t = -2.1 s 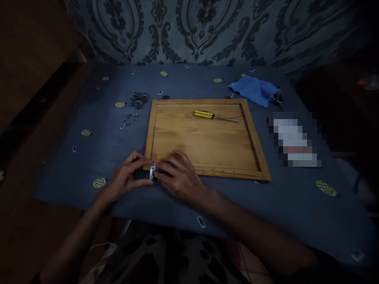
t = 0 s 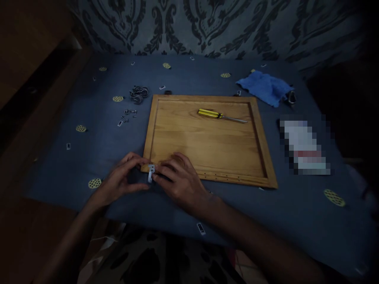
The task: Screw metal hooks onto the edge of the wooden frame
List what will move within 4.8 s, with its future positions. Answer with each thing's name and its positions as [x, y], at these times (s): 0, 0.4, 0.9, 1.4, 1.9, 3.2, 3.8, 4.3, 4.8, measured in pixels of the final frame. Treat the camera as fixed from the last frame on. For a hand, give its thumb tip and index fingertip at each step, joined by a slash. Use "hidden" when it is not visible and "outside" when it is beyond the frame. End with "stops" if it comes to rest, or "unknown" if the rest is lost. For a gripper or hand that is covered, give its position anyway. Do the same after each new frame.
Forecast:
left hand: [148, 185]/[150, 161] [149, 185]/[150, 162] [150, 185]/[151, 162] [151, 183]/[154, 164] [151, 183]/[153, 165] [121, 117]/[117, 111] [125, 125]/[123, 118] [124, 119]/[121, 116] [132, 132]/[131, 132]

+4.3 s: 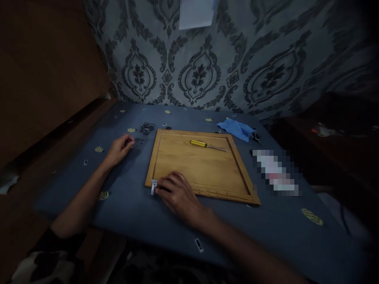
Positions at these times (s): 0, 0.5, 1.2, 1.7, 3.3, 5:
left hand: [136, 143]/[134, 141] [141, 153]/[140, 153] [139, 150]/[140, 152] [140, 151]/[141, 151] [156, 160]/[154, 157] [136, 156]/[139, 151]

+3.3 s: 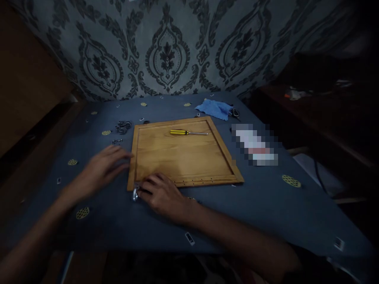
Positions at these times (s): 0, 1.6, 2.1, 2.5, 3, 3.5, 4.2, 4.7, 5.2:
left hand: [128, 164]/[129, 160] [112, 162]/[115, 156] [133, 165]/[136, 160] [155, 156]/[156, 157] [119, 153]/[119, 157] [146, 156]/[144, 157] [126, 145]/[126, 148] [95, 154]/[96, 154] [119, 156]/[121, 156]

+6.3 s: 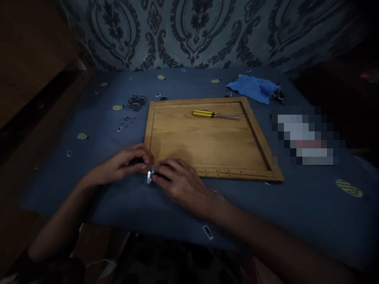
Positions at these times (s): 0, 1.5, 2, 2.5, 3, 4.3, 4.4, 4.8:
left hand: [148, 164]/[149, 166] [153, 168]/[151, 168] [155, 168]/[151, 168] [146, 181]/[148, 161] [152, 187]/[152, 165] stops
right hand: [155, 180]/[150, 177] [155, 181]/[151, 176] [155, 182]/[151, 177] [155, 181]/[151, 178] [154, 182]/[151, 178] [148, 169]/[142, 168] [149, 169]/[142, 169] [152, 167]/[148, 170]

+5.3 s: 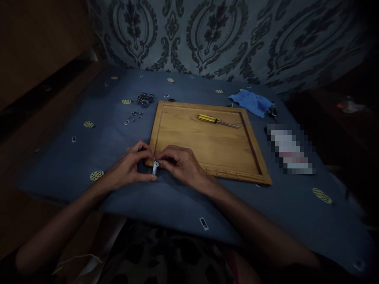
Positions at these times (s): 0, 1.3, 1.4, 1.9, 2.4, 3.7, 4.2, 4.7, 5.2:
right hand: [159, 160]/[156, 162] [162, 159]/[157, 160] [161, 160]/[155, 160] [159, 163]/[152, 160] [159, 163]/[156, 163] [160, 168]/[156, 166] stops

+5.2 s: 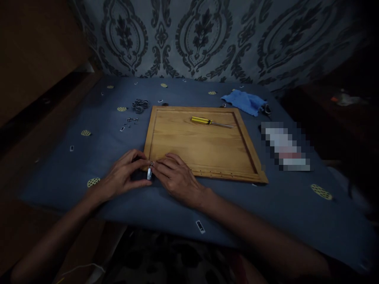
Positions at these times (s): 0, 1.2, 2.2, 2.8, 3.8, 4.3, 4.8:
left hand: [150, 182]/[152, 164] [148, 181]/[152, 162] [148, 181]/[151, 164] [147, 181]/[152, 163] [147, 180]/[151, 161] [147, 151]/[151, 142] [212, 124]/[212, 117]
right hand: [154, 173]/[149, 171] [154, 173]/[150, 170] [154, 173]/[149, 169] [153, 174]/[148, 170] [153, 175]/[149, 170] [152, 176]/[151, 174] [153, 178]/[155, 177]

